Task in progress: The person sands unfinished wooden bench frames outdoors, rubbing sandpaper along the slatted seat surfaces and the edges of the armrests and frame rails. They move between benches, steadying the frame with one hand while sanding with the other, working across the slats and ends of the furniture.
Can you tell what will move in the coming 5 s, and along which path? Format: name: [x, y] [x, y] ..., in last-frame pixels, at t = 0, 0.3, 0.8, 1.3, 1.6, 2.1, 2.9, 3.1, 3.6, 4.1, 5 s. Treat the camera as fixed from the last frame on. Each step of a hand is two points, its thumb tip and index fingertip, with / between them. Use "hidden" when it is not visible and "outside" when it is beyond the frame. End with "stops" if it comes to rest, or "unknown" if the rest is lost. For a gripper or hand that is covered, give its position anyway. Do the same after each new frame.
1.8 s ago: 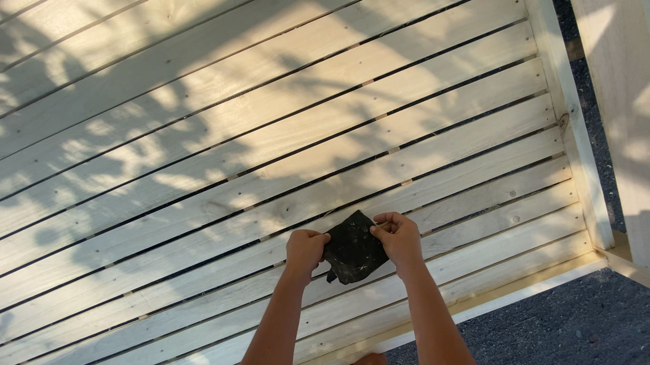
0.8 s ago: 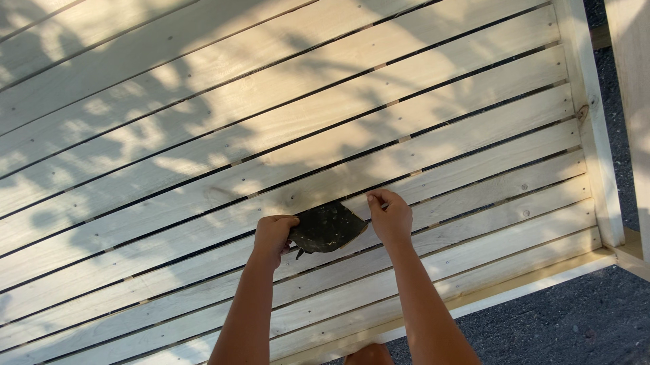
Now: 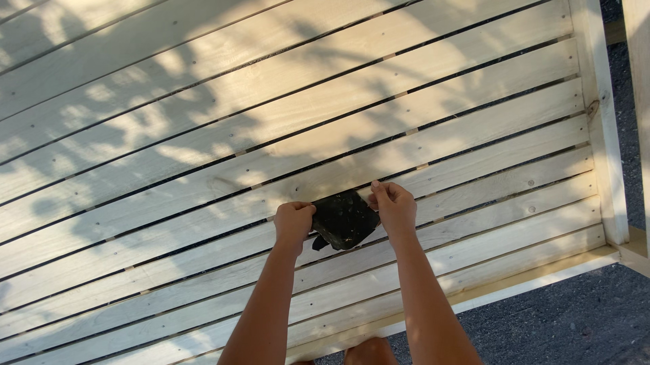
folded black sandpaper with tan backing: [344, 219] [330, 225] [362, 210] [336, 221] [357, 215] [323, 225] [509, 177] [432, 173] [496, 134] [334, 223] [513, 155]
left hand: [314, 206]/[315, 207] [305, 209]/[306, 210] [333, 188]/[331, 197] [307, 206]/[304, 213] [330, 198]/[329, 208] [292, 219]/[294, 224] [301, 180]/[300, 173] [288, 158]/[280, 143] [283, 156]/[277, 128] [279, 156]/[279, 128] [277, 155]/[276, 125]
right hand: [373, 183]/[371, 191] [348, 199]/[354, 205] [377, 184]/[381, 192] [349, 190]/[362, 199] [373, 184]/[384, 191] [341, 206]/[352, 214] [488, 197]/[516, 171] [400, 194]/[412, 159] [452, 149]/[462, 119] [325, 255]/[309, 232] [471, 159]/[488, 134]

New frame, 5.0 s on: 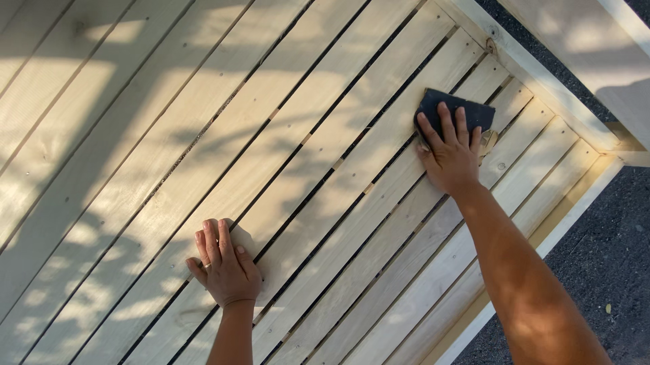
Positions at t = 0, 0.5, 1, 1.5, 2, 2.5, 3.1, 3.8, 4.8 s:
folded black sandpaper with tan backing: [454, 122] [386, 279] [447, 209] [481, 234] hidden outside outside outside outside
left hand: [238, 249]/[221, 222] [234, 243]/[218, 216] [230, 233]/[214, 201] [355, 230]/[351, 199] outside outside unknown
right hand: [420, 146]/[420, 116] [359, 306]/[353, 274] [406, 222]/[410, 191] [495, 244]/[472, 222] unknown

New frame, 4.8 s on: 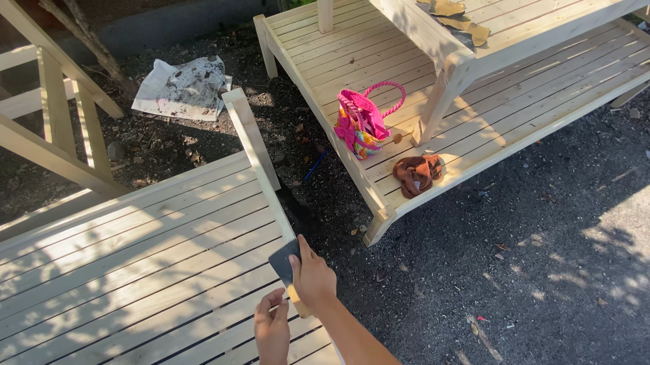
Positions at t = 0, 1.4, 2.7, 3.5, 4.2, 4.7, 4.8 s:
folded black sandpaper with tan backing: [288, 265] [280, 222] [285, 240] [264, 198] [252, 153] [246, 137] [245, 135]
left hand: [285, 301]/[283, 290] [298, 336]/[297, 325] [282, 263]/[271, 255] [281, 261]/[267, 266] [278, 181]/[253, 185] [283, 182]/[267, 192] [281, 179]/[270, 190]
right hand: [294, 259]/[304, 238] [286, 214]/[295, 204] [287, 240]/[297, 221] [258, 187]/[269, 176] [248, 140]/[259, 144] [242, 122]/[253, 134] [240, 120]/[251, 133]

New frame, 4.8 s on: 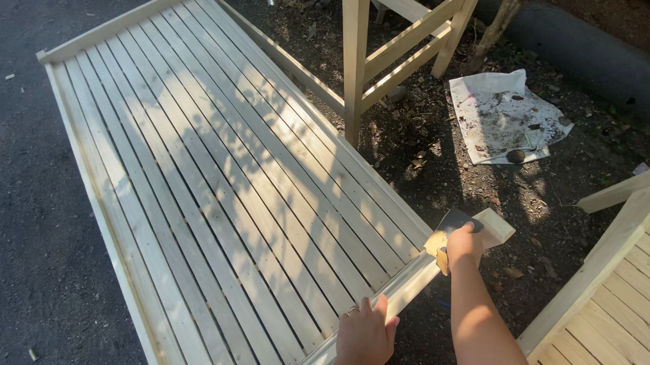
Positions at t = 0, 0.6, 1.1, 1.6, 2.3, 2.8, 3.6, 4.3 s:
folded black sandpaper with tan backing: [453, 232] [420, 261] [305, 358] outside outside outside [309, 354] outside
left hand: [394, 324]/[377, 307] [321, 337]/[307, 305] outside/[217, 363] outside outside outside outside outside
right hand: [470, 223]/[461, 237] [421, 257]/[459, 256] [299, 362]/[340, 344] outside outside outside outside/[310, 339] outside

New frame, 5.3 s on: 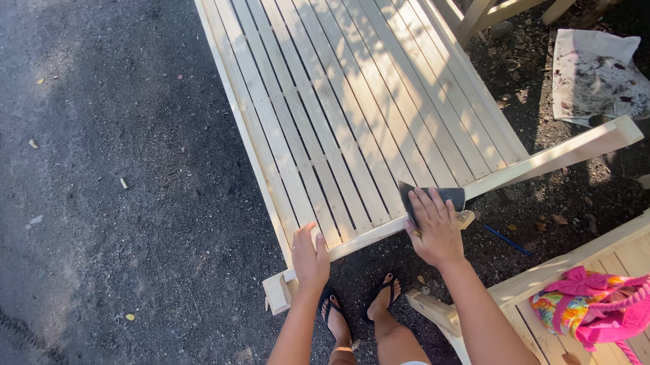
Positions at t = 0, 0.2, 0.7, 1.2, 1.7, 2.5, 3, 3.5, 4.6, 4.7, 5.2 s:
folded black sandpaper with tan backing: [433, 203] [482, 184] [528, 161] [499, 174] [557, 144] [521, 164] [548, 151] [588, 147] [565, 137] [567, 134] [577, 131]
left hand: [319, 235]/[313, 223] [389, 217]/[384, 205] [445, 191]/[433, 187] [425, 196]/[417, 191] [488, 180]/[475, 185] [477, 190]/[463, 199] [477, 186]/[466, 193] [543, 161]/[528, 162] [550, 159]/[534, 161] stops
right hand: [406, 222]/[412, 192] [453, 192]/[465, 168] [502, 154]/[523, 142] [472, 179]/[496, 162] [533, 140]/[568, 131] [500, 170]/[535, 161] [531, 157]/[551, 140] [561, 148]/[577, 130] [550, 132]/[557, 123] [553, 134]/[562, 122] [563, 131]/[579, 117]

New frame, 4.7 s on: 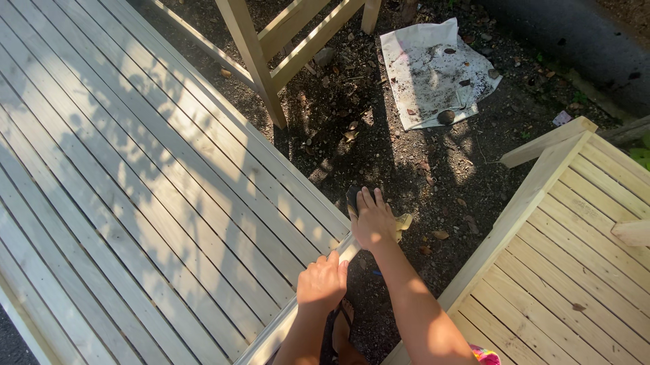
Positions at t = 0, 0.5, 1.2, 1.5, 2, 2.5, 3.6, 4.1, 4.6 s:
folded black sandpaper with tan backing: [368, 208] [372, 205] [383, 213] [334, 263] outside [270, 313] [263, 331] outside [272, 318]
left hand: [345, 263]/[333, 267] [346, 261]/[335, 266] [335, 260]/[328, 243] [238, 312]/[230, 301] outside outside outside outside outside
right hand: [352, 215]/[362, 194] [358, 212]/[370, 188] [359, 229]/[362, 210] [315, 279]/[334, 278] outside [262, 328]/[280, 317] [263, 339]/[292, 329] outside [268, 327]/[294, 317]

